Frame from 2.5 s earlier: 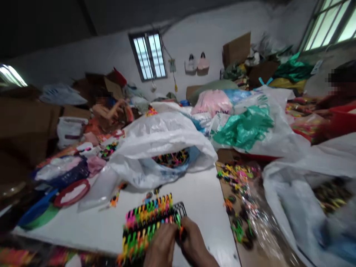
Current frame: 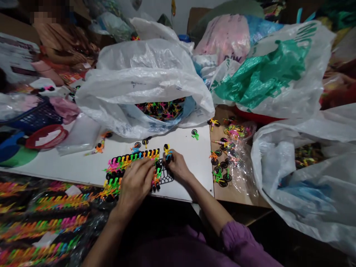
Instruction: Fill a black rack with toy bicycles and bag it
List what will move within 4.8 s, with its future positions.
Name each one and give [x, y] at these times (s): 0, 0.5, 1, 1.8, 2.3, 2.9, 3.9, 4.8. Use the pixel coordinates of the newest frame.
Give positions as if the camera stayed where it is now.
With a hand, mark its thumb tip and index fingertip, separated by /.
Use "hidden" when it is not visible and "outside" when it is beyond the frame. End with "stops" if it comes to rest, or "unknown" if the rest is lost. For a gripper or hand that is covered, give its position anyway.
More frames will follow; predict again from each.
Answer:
yellow and blue toy bicycle: [167, 154] [162, 151] stops
yellow toy bicycle: hidden hidden hidden [171, 171] [169, 169] [159, 171] stops
pink and yellow toy bicycle: hidden hidden hidden hidden hidden hidden [176, 149] [167, 154]
left hand: [156, 169]/[158, 162] [163, 161]/[165, 158] [166, 161]/[167, 159] [158, 156]/[162, 153] [167, 175]/[167, 167] [156, 183]/[165, 177] [164, 155]/[165, 154] [169, 157]/[167, 152]
right hand: [168, 160]/[166, 158] [165, 163]/[163, 160] [179, 152]/[177, 151] [174, 170]/[173, 171] [171, 175]/[167, 172] [201, 152]/[198, 148] [177, 158]/[176, 157] [167, 158]/[165, 156]

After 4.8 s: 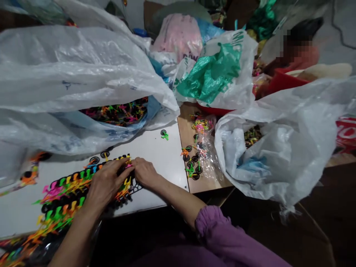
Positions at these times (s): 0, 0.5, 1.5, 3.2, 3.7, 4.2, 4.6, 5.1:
orange toy bicycle with green trim: hidden [191, 144] [141, 161] [128, 189] [124, 186] stops
orange toy bicycle: hidden hidden hidden hidden hidden [192, 120] [167, 138] [147, 167]
left hand: [131, 166]/[130, 161] [128, 166]/[129, 164] [122, 160]/[124, 160] [124, 194]/[134, 187] unknown
right hand: [133, 167]/[130, 165] [180, 149]/[178, 145] [146, 164]/[148, 164] [140, 186]/[136, 184] unknown

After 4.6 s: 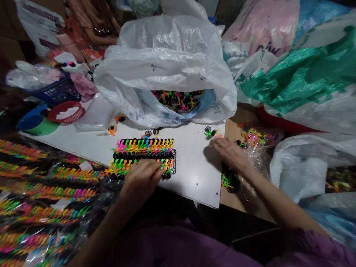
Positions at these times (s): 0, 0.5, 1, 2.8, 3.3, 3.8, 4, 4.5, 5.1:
orange toy bicycle: [217, 138] [190, 157] [184, 148] [171, 146] stops
green toy bicycle: [226, 180] [226, 180] [226, 180] [226, 180] [226, 180] [226, 180] [226, 180] [221, 174] [211, 171]
left hand: [160, 170]/[161, 166] [169, 174]/[173, 170] [170, 159]/[171, 151] unknown
right hand: [216, 148]/[211, 146] [194, 161]/[196, 161] [177, 154]/[176, 151] [247, 127]/[243, 124] [257, 153]/[254, 153] [232, 145]/[227, 145] [233, 171]/[227, 169] [226, 175]/[224, 168] [209, 177]/[212, 174]

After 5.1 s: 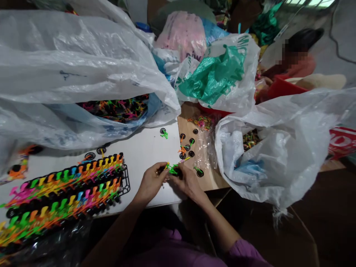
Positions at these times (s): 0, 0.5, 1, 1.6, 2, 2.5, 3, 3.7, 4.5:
green toy bicycle: [172, 170] [189, 168] [174, 174] [161, 174] [158, 181] [160, 182] [159, 170] [137, 177] [126, 183]
left hand: [171, 169]/[169, 166] [184, 161]/[184, 161] [154, 173]/[155, 172] [155, 184]/[157, 178] [152, 187]/[153, 183] [157, 187]/[157, 186] [154, 172]/[154, 168] [107, 199]/[113, 188] [116, 196]/[122, 186]
right hand: [170, 177]/[173, 172] [192, 168]/[191, 166] [177, 175]/[175, 174] [161, 174]/[163, 178] [157, 179]/[160, 183] [157, 179]/[162, 182] [163, 172]/[163, 168] [130, 190]/[128, 190] [125, 192]/[124, 191]

